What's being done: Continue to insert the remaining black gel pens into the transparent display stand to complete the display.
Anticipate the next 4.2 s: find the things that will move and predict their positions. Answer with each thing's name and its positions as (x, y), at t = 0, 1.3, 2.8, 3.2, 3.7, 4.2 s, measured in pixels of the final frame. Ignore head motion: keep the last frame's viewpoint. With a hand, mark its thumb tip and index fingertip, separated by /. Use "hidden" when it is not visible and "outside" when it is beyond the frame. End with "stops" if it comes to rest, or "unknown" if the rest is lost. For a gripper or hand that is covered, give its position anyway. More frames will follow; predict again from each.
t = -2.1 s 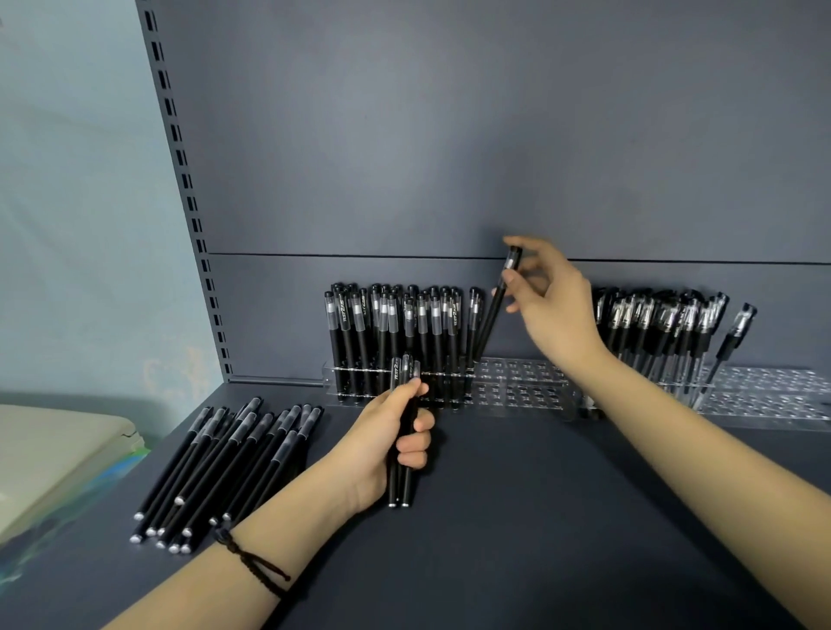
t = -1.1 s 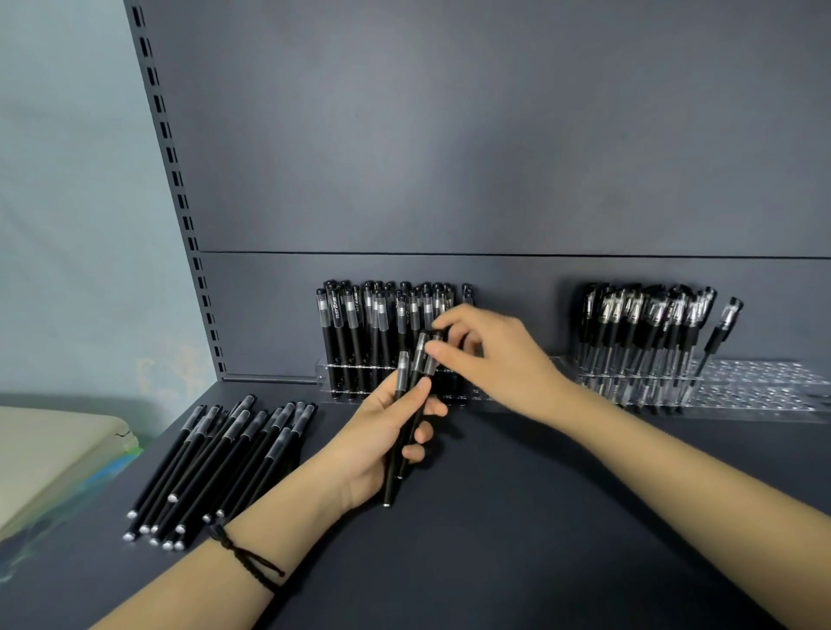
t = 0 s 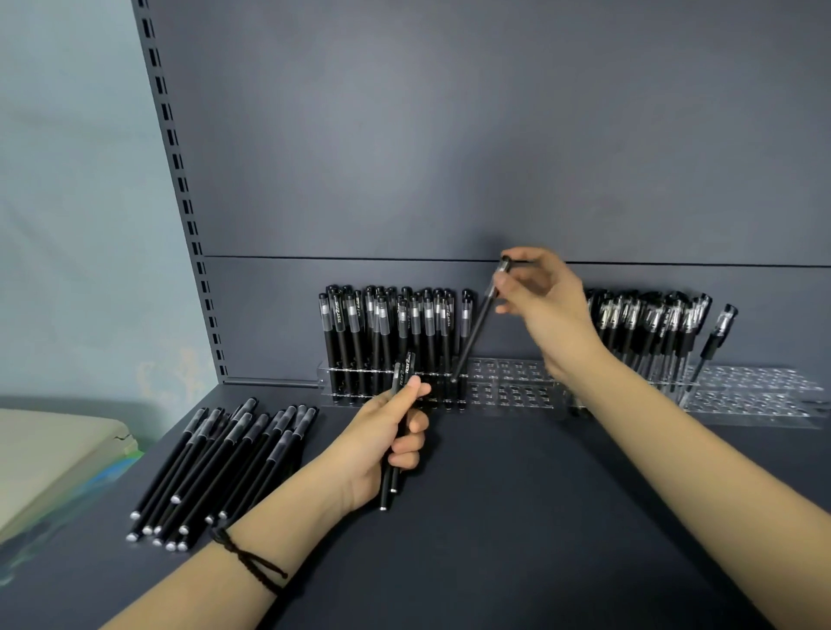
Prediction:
small bunch of black gel pens: (396, 431) (417, 426) hidden hidden hidden hidden
black gel pen: hidden hidden (443, 376) (510, 317) (485, 355) (490, 353)
large bunch of black gel pens: (218, 474) (218, 474) (218, 474) (218, 474) (218, 474) (238, 507)
left hand: (420, 379)/(434, 393) (437, 396)/(449, 389) (441, 412)/(442, 392) (452, 447)/(439, 419) (457, 451)/(442, 423) (306, 448)/(289, 448)
right hand: (496, 278)/(503, 256) (429, 349)/(440, 339) (455, 329)/(449, 325) (526, 276)/(534, 258) (493, 327)/(490, 304) (376, 457)/(377, 425)

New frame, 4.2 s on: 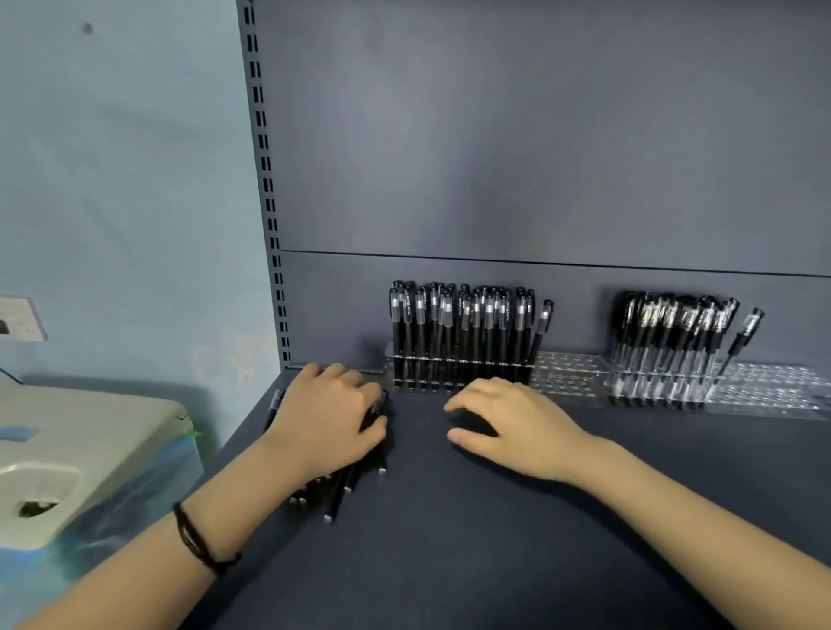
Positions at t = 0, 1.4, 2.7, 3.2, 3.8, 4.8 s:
large bunch of black gel pens: (331, 468) (292, 447) (265, 423) (274, 424) (287, 420) (213, 417)
few black gel pens: hidden (366, 412) (389, 441) (387, 433) (337, 435) hidden
left hand: (382, 421)/(360, 422) (347, 341)/(355, 372) (295, 352)/(301, 364) (291, 355)/(306, 365) (280, 341)/(337, 360) (267, 366)/(264, 362)
right hand: (447, 429)/(441, 403) (343, 393)/(360, 407) (365, 447)/(386, 422) (369, 436)/(399, 422) (299, 421)/(309, 437) (273, 454)/(318, 420)

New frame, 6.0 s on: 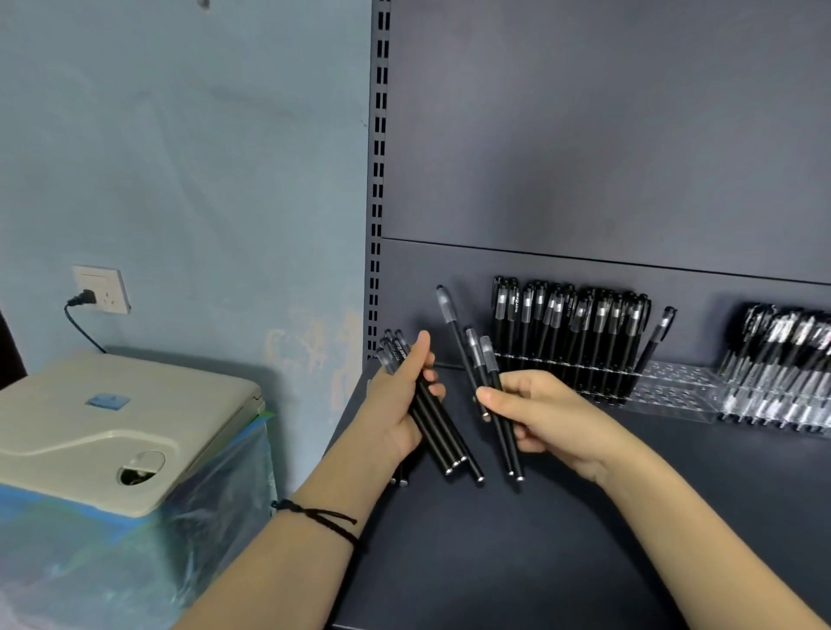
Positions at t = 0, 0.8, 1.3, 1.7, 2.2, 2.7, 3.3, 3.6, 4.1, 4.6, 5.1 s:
large bunch of black gel pens: (426, 407) (447, 407) (452, 390) (515, 373) (500, 386) (393, 345) (362, 396) (409, 392) (524, 390) (570, 398) (627, 375)
few black gel pens: (493, 400) (484, 418) hidden hidden hidden hidden hidden hidden hidden hidden hidden
few black gel pens: hidden hidden hidden hidden hidden (435, 425) (451, 426) (512, 434) (562, 398) hidden hidden
left hand: (436, 335)/(433, 355) (479, 343)/(477, 352) (492, 345)/(469, 328) (568, 358)/(557, 312) (546, 377)/(537, 367) (440, 311)/(425, 324) (405, 364)/(392, 375) (446, 363)/(448, 371) (568, 363)/(560, 361) (604, 413)/(599, 402) (682, 371)/(675, 363)
right hand: (472, 391)/(477, 411) (455, 400)/(488, 421) (536, 320)/(525, 330) (529, 263)/(490, 264) (494, 293)/(463, 308) (478, 340)/(473, 347) (443, 437)/(454, 411) (501, 437)/(513, 434) (547, 397)/(551, 421) (588, 305)/(539, 313) (660, 320)/(656, 318)

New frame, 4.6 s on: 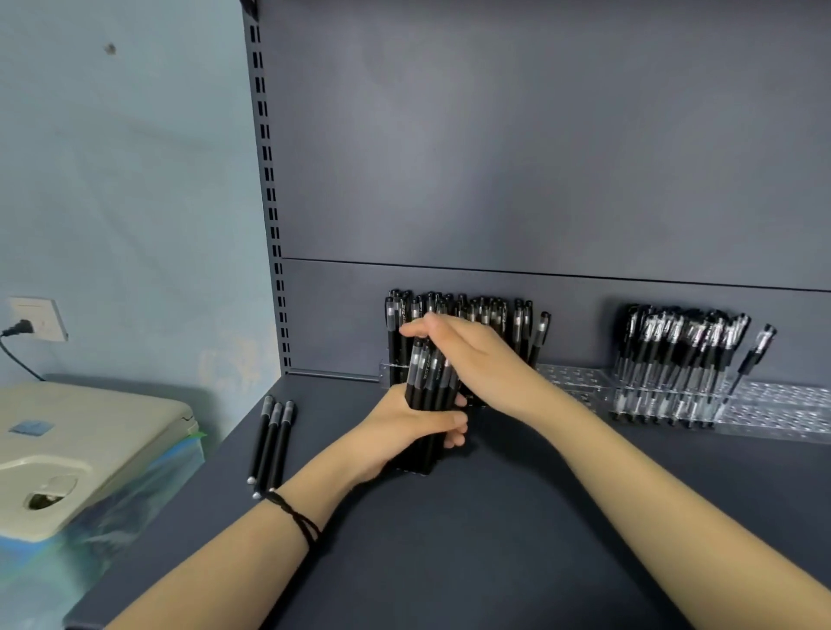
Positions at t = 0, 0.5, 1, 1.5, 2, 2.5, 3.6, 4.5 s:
large bunch of black gel pens: (426, 405) (491, 381) (489, 407) (495, 408) (499, 403) (503, 414) stops
black gel pen: hidden (515, 374) (583, 313) (554, 327) (555, 334) (556, 342) hidden hidden
black gel pen: hidden hidden hidden hidden (526, 380) (587, 315) hidden hidden
left hand: (467, 418)/(464, 407) (537, 374)/(536, 366) (528, 392)/(521, 383) (535, 394)/(527, 383) (541, 393)/(538, 384) (547, 394)/(531, 378) (537, 386)/(535, 379) (534, 384)/(533, 381)
right hand: (427, 315)/(397, 325) (517, 326)/(519, 324) (603, 291)/(626, 259) (562, 305)/(565, 277) (531, 327)/(535, 320) (607, 277)/(618, 263) (555, 324)/(576, 291) (552, 330)/(561, 308)

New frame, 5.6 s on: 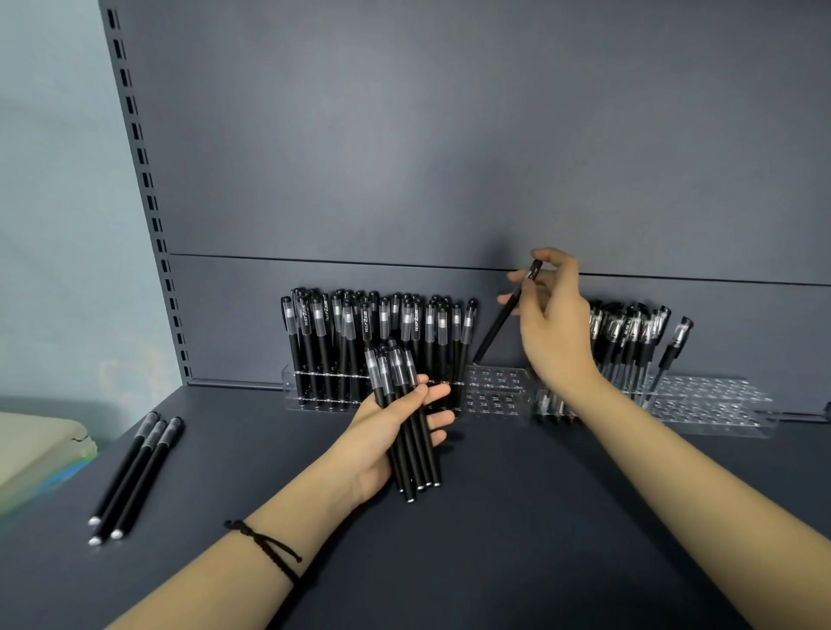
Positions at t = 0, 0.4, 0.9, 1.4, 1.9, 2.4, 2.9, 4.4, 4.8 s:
large bunch of black gel pens: (403, 421) (404, 422) (413, 423) (407, 423) (406, 423) (408, 426) (409, 423) (410, 436) (411, 436)
black gel pen: (508, 312) (483, 340) (481, 345) (480, 351) (480, 351) (480, 351) (480, 351) hidden hidden
black gel pen: hidden hidden hidden (484, 314) (522, 257) (501, 291) (480, 325) hidden hidden
left hand: (429, 384)/(435, 378) (431, 386)/(432, 379) (447, 393)/(454, 386) (442, 388)/(448, 384) (442, 390)/(445, 387) (445, 393)/(447, 390) (447, 387)/(450, 389) (443, 398)/(433, 403) (450, 393)/(455, 395)
right hand: (530, 281)/(532, 256) (500, 311)/(485, 289) (451, 328)/(452, 324) (525, 261)/(524, 247) (568, 223)/(570, 214) (521, 247)/(519, 241) (483, 285)/(480, 325) (490, 326)/(486, 303) (452, 346)/(458, 345)

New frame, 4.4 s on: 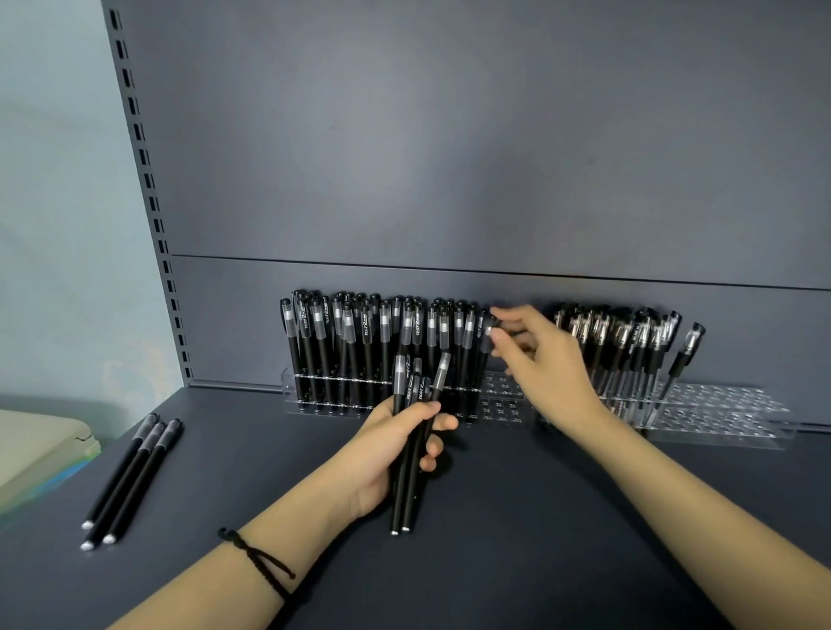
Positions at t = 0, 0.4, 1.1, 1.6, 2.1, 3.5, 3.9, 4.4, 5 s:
black gel pen: (430, 418) (441, 423) (532, 316) (499, 335) hidden hidden hidden hidden hidden
black gel pen: hidden hidden hidden hidden (436, 436) (506, 335) hidden hidden hidden
black gel pen: hidden hidden hidden hidden hidden (423, 438) (430, 432) (444, 405) (528, 336)
left hand: (445, 404)/(434, 408) (451, 398)/(457, 400) (444, 387)/(452, 403) (440, 415)/(422, 421) (456, 406)/(458, 406) (440, 408)/(432, 404) (451, 401)/(448, 398) (449, 389)/(456, 381) (435, 407)/(446, 408)
right hand: (494, 330)/(490, 306) (454, 350)/(460, 350) (553, 280)/(568, 254) (505, 300)/(509, 285) (472, 333)/(471, 341) (525, 304)/(518, 285) (482, 336)/(482, 315) (450, 359)/(453, 339) (545, 297)/(565, 284)

